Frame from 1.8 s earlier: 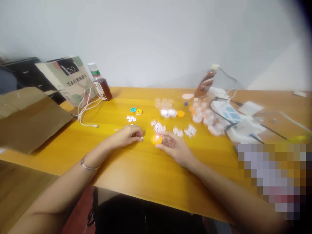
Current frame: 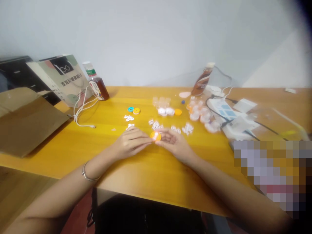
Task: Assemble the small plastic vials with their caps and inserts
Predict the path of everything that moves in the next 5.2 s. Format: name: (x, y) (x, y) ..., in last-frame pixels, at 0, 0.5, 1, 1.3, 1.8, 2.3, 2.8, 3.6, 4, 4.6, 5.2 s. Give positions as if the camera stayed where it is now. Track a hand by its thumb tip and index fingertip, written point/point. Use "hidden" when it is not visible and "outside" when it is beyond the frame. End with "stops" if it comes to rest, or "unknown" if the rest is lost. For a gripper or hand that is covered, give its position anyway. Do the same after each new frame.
white round plastic cap: (162, 112) (162, 112) (162, 112) (162, 112) (162, 112) (164, 112) (145, 124) (153, 131) (155, 135) (155, 138) (154, 141)
left hand: (147, 143)/(153, 141) (151, 139)/(151, 135) (150, 137)/(151, 134) (152, 140)/(153, 137) (151, 131)/(152, 130) (160, 112)/(161, 112) (142, 125)/(144, 116) (151, 136)/(156, 127) (154, 141)/(160, 130) (153, 144)/(160, 134) (153, 148)/(158, 138)
right hand: (156, 143)/(155, 133) (155, 144)/(154, 135) (155, 143)/(155, 133) (153, 145)/(153, 136) (153, 145)/(153, 135) (154, 145)/(155, 136) (158, 140)/(157, 130) (158, 141)/(156, 128) (157, 142)/(154, 131) (155, 145)/(158, 138) (155, 146)/(158, 139)

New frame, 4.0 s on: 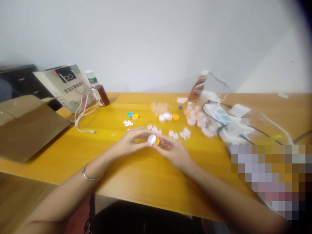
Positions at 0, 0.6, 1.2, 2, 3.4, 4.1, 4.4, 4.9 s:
orange round plastic base: (156, 140) (156, 143) (155, 146) (155, 144) (155, 150) stops
white round plastic cap: (152, 140) (152, 143) (151, 145) (152, 144) (152, 148) (153, 145) (154, 146) (155, 147)
left hand: (151, 146)/(157, 135) (151, 149)/(157, 139) (151, 152)/(155, 143) (150, 147)/(154, 141) (151, 152)/(159, 145) (151, 149)/(158, 142) (153, 149)/(159, 142) (153, 152)/(159, 143)
right hand: (155, 147)/(152, 135) (153, 150)/(156, 142) (153, 151)/(156, 144) (152, 151)/(153, 143) (155, 150)/(151, 149) (156, 144)/(153, 149) stops

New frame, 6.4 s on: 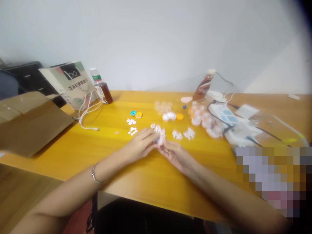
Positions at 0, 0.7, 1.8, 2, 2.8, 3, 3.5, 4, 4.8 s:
white round plastic cap: (160, 140) (158, 141) (152, 135) (152, 135) (156, 140) (157, 141) stops
left hand: (159, 146)/(161, 137) (157, 145)/(161, 136) (148, 137)/(155, 129) (150, 139)/(156, 131) (154, 144)/(160, 138) (154, 144)/(159, 140) (154, 145)/(160, 141) (153, 145)/(160, 143) (156, 151)/(162, 140)
right hand: (162, 140)/(158, 139) (163, 142)/(157, 139) (165, 138)/(160, 138) (164, 138)/(160, 139) (164, 139)/(158, 140) (164, 139)/(159, 141) (164, 140)/(159, 141) (164, 141)/(158, 142) (161, 143)/(155, 145)

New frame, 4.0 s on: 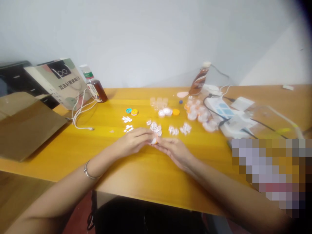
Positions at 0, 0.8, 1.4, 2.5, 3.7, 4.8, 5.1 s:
white round plastic cap: (154, 141) (151, 140) (149, 147) stops
left hand: (149, 142)/(155, 140) (152, 148)/(157, 137) (152, 152)/(157, 145) (150, 138)/(151, 137) (145, 133)/(145, 134) (153, 139)/(158, 135) (153, 140)/(157, 136)
right hand: (159, 138)/(154, 139) (156, 139)/(151, 142) (161, 138)/(168, 142) (165, 142)/(167, 143) (158, 138)/(157, 138) (157, 137)/(157, 145) (156, 138)/(157, 144)

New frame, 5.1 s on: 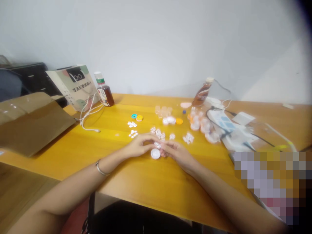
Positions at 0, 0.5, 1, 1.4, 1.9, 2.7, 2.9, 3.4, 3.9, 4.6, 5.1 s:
small white plastic wheel: hidden hidden hidden hidden hidden (152, 132) (152, 133) (151, 135) (151, 136) (156, 143) (157, 142)
left hand: (157, 146)/(162, 143) (157, 145)/(160, 140) (157, 147)/(161, 142) (157, 147)/(160, 142) (159, 146)/(161, 143) (152, 139)/(156, 132) (150, 139)/(156, 132) (152, 138)/(152, 138) (152, 139)/(154, 130) (156, 146)/(157, 140) (156, 144)/(158, 139)
right hand: (161, 145)/(161, 150) (161, 144)/(161, 149) (160, 146)/(159, 149) (161, 146)/(161, 148) (161, 146)/(163, 149) (163, 142)/(166, 142) (164, 141)/(167, 138) (163, 143)/(163, 139) (163, 143)/(162, 143) (159, 148)/(158, 150) (159, 148)/(160, 149)

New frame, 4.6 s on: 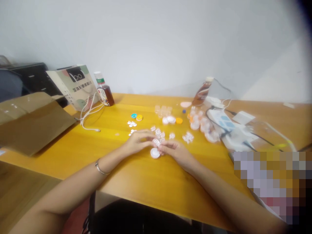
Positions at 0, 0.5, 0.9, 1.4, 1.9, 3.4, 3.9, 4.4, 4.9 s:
white round plastic cap: (155, 153) (155, 153) (155, 153) (155, 152) (157, 150) (159, 146) (161, 143) (163, 141) (161, 143)
small white plastic insert: (159, 145) (159, 143) (159, 142) (154, 139) (156, 145) (158, 141) (160, 139) (162, 138) (159, 139)
small white plastic wheel: (156, 142) (157, 141) (158, 141) (153, 139) (156, 145) (158, 140) (160, 137) stops
clear plastic vial cover: hidden hidden hidden hidden hidden hidden (162, 111) (156, 113) (155, 130)
left hand: (156, 145)/(157, 140) (156, 143)/(158, 139) (157, 142)/(160, 139) (155, 140)/(155, 137) (156, 147)/(159, 144) (156, 138)/(157, 136) (162, 116)/(164, 108) (161, 114)/(160, 108) (155, 132)/(155, 126)
right hand: (159, 147)/(158, 149) (159, 147)/(160, 148) (160, 144)/(160, 148) (157, 152)/(159, 145) (157, 154)/(158, 149) (157, 148)/(158, 142) (160, 145)/(160, 139) (161, 144)/(161, 138) (160, 145)/(158, 144)

